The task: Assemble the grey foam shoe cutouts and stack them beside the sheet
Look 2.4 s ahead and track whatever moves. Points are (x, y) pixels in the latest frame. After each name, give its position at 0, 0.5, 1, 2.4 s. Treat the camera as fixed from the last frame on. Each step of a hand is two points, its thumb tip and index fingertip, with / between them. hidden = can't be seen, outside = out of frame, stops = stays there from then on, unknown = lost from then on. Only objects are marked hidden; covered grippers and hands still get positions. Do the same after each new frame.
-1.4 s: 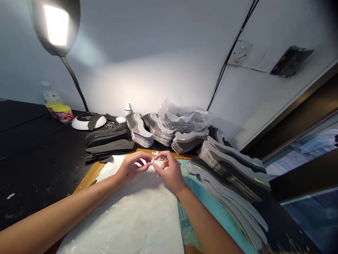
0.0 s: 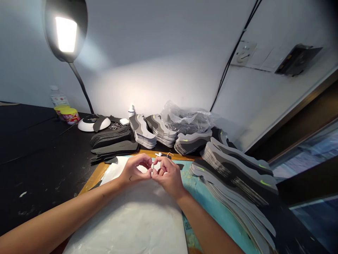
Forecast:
small white piece: (152, 168) (152, 166) (153, 161) hidden
left hand: (151, 169)/(152, 167) (150, 168)/(151, 166) (152, 163)/(151, 160) (32, 136)/(11, 134)
right hand: (155, 170)/(155, 167) (155, 170)/(163, 178) (155, 164)/(157, 160) (151, 169)/(150, 175)

